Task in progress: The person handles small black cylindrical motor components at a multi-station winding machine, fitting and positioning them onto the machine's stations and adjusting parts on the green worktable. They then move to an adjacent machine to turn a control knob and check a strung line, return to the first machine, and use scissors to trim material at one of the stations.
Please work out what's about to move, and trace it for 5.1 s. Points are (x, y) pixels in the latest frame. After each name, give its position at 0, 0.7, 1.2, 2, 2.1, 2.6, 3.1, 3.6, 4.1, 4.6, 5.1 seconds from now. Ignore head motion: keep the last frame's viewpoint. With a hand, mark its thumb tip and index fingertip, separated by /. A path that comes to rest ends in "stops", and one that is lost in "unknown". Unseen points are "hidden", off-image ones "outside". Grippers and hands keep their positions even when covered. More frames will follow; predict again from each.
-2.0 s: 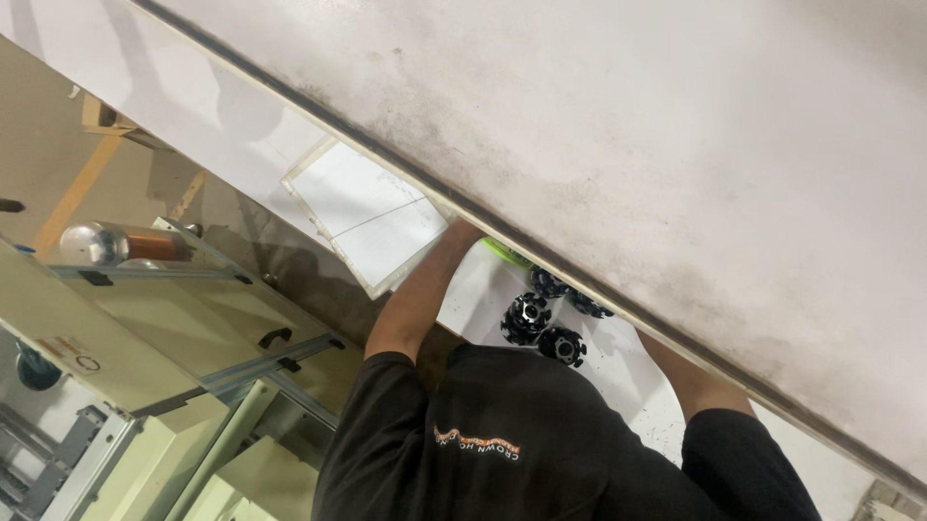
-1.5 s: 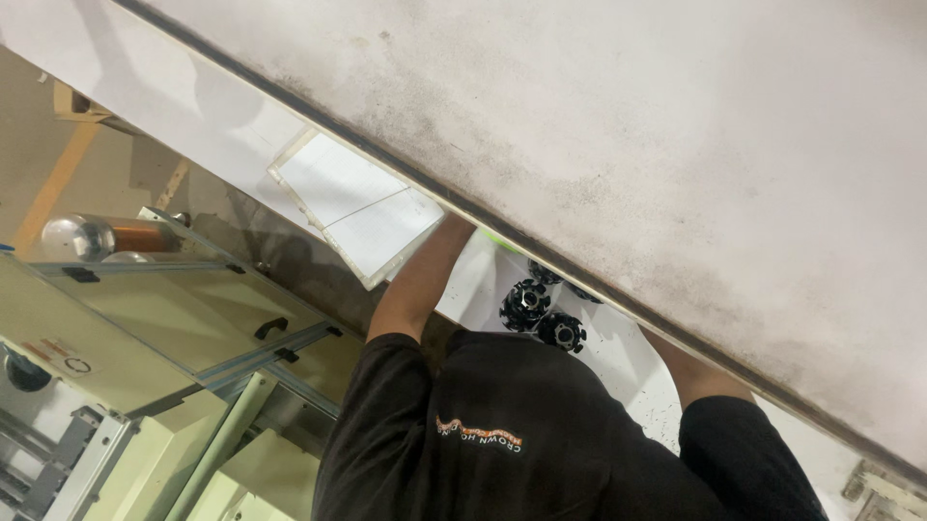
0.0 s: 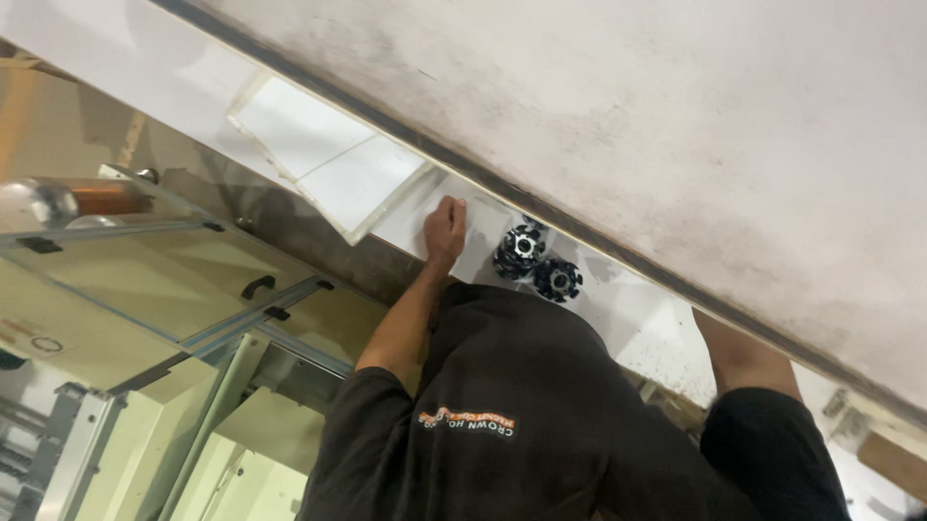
black motor stator: hidden (602, 245) (647, 309) (628, 323) (616, 343) (577, 469) outside outside outside outside outside
black motor stator: (558, 279) (549, 273) (593, 306) (587, 365) (580, 389) (550, 518) outside outside outside stops
left hand: (461, 200)/(457, 215) (551, 307)/(543, 265) (591, 316)/(598, 282) (607, 364)/(580, 341) (603, 385)/(569, 366) (569, 503)/(529, 501) outside outside outside outside outside
right hand: (618, 154)/(606, 125) (596, 244)/(584, 214) (640, 296)/(623, 266) (632, 300)/(597, 283) (619, 316)/(581, 300) (574, 437)/(555, 429) outside/(516, 514) outside outside outside outside

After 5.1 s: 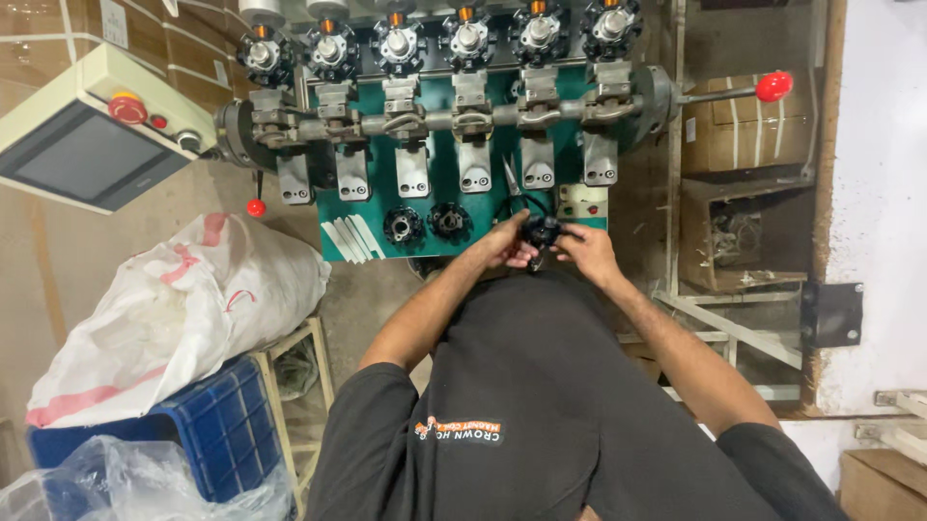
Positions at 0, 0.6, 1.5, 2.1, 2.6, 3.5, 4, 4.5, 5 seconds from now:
black motor stator: (540, 232) (594, 179) stops
black motor stator: (449, 221) (449, 221) (490, 215) (534, 180) stops
black motor stator: hidden hidden (439, 218) (439, 218) (439, 218) (473, 209) (478, 185) stops
left hand: (533, 202)/(547, 230) (576, 138)/(631, 146) (483, 186)/(483, 202) (515, 137)/(559, 145) (525, 226)/(531, 216) (447, 176)/(475, 183) (462, 141)/(503, 148) (414, 242)/(430, 200) (417, 207)/(415, 200)
right hand: (557, 233)/(550, 228) (599, 188)/(594, 184) (487, 227)/(487, 206) (531, 186)/(531, 185) (537, 238)/(529, 232) (475, 219)/(472, 220) (476, 185)/(474, 187) (480, 241)/(474, 237) (432, 240)/(428, 240)

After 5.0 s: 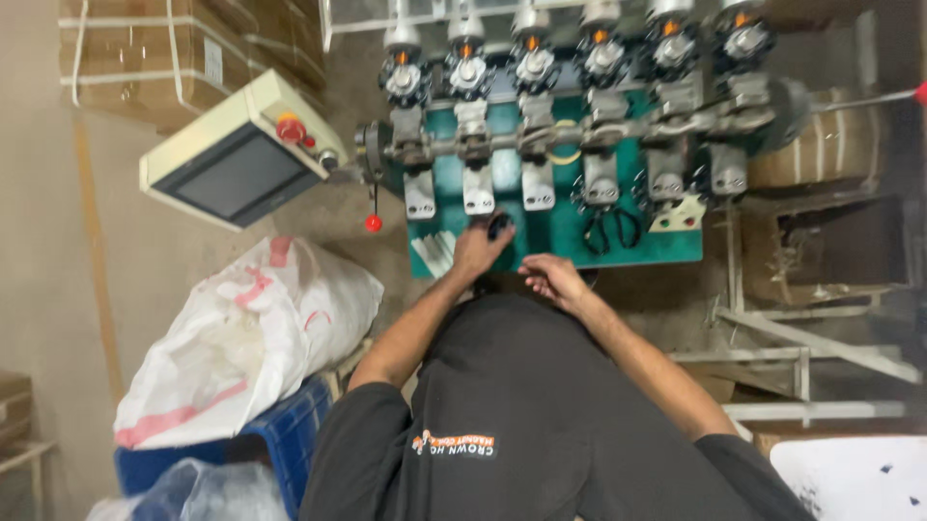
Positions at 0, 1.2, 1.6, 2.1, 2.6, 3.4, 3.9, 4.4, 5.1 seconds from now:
black motor stator: (495, 229) (536, 209) stops
black motor stator: hidden (487, 228) (487, 228) (494, 230) (510, 233) (488, 236) (481, 214) stops
left hand: (513, 224)/(507, 218) (511, 175)/(551, 175) (518, 175)/(552, 181) (517, 245)/(512, 203) (482, 207)/(523, 211) (462, 206)/(473, 205) (465, 183)/(506, 187) (465, 191)/(500, 196) (519, 215)/(517, 202)
right hand: (528, 256)/(522, 256) (534, 217)/(533, 217) (544, 228)/(538, 228) (582, 264)/(575, 262) (544, 255)/(534, 255) (493, 247)/(488, 254) (487, 230)/(483, 229) (498, 262)/(491, 253) (538, 255)/(532, 257)

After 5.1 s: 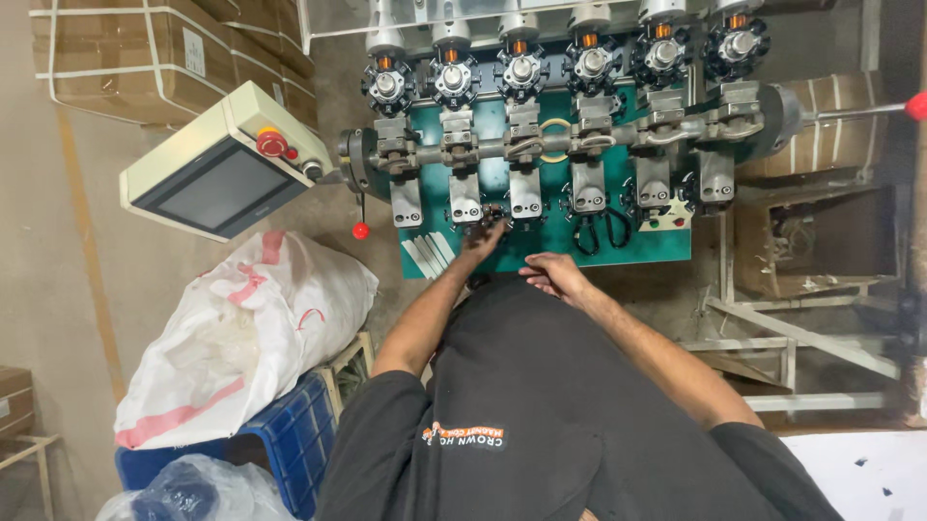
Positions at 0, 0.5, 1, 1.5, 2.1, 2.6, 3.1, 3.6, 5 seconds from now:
black motor stator: (492, 220) (434, 244) (404, 224) (412, 223) (413, 224) (416, 208) stops
left hand: (508, 215)/(506, 201) (410, 213)/(444, 209) (393, 188)/(430, 185) (396, 187)/(429, 188) (395, 198)/(425, 191) (540, 237)/(556, 244) (763, 235)/(774, 247) (870, 176)/(873, 180) outside
right hand: (527, 256)/(521, 257) (444, 247)/(439, 252) (415, 223)/(416, 225) (409, 225)/(406, 226) (438, 238)/(429, 243) (584, 294)/(575, 292) (803, 293)/(791, 287) (888, 289)/(876, 281) outside

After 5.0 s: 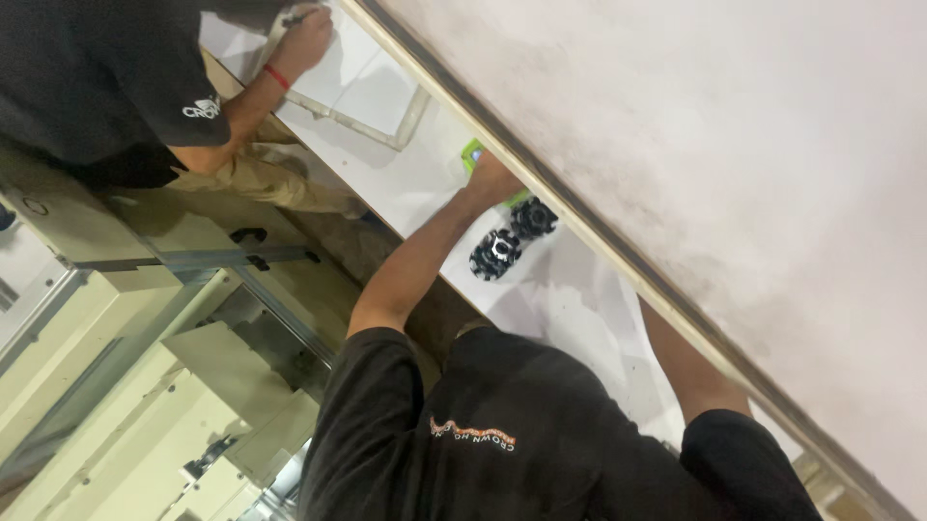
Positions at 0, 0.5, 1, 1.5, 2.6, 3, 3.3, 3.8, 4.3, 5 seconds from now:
stack of black stators: hidden (646, 418) outside outside hidden hidden hidden hidden hidden hidden
stack of black stators: hidden (657, 445) outside outside hidden hidden hidden hidden hidden hidden
left hand: (544, 175)/(545, 154) (621, 432)/(666, 400) outside outside outside outside outside outside outside outside
right hand: (641, 185)/(620, 167) (664, 477)/(657, 439) outside outside (456, 508)/(455, 482) (398, 462)/(415, 440) (410, 482)/(431, 443) (429, 466)/(433, 440) (433, 462)/(440, 444) (414, 476)/(422, 455)

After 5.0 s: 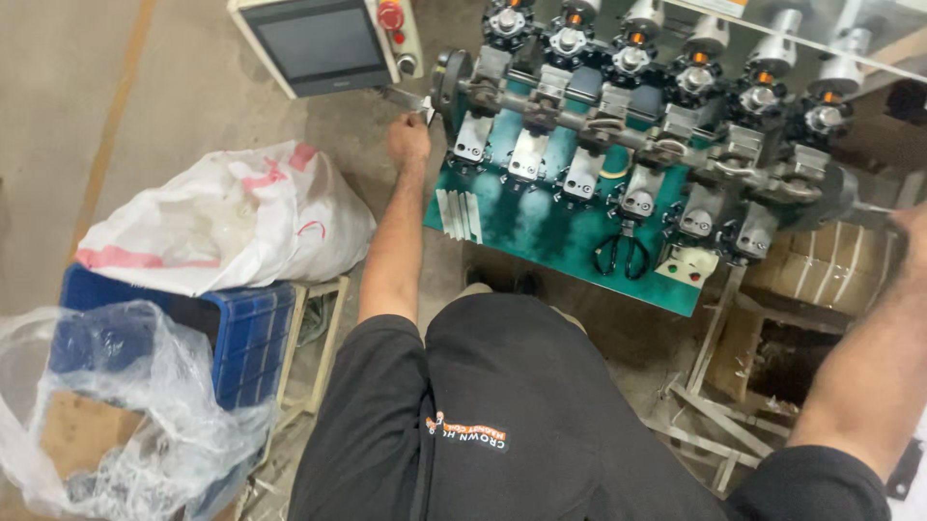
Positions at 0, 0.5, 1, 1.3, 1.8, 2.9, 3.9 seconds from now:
short lever with red ball knob: (410, 133) (428, 155) (419, 146) (419, 146) (419, 146) hidden hidden
left hand: (414, 95)/(414, 106) (433, 122)/(447, 139) (356, 110)/(369, 113) outside (444, 18)/(465, 28) outside outside
right hand: (841, 218)/(886, 214) (789, 238)/(811, 262) (544, 340)/(527, 334) (593, 310)/(592, 306) (543, 30)/(545, 32) outside outside

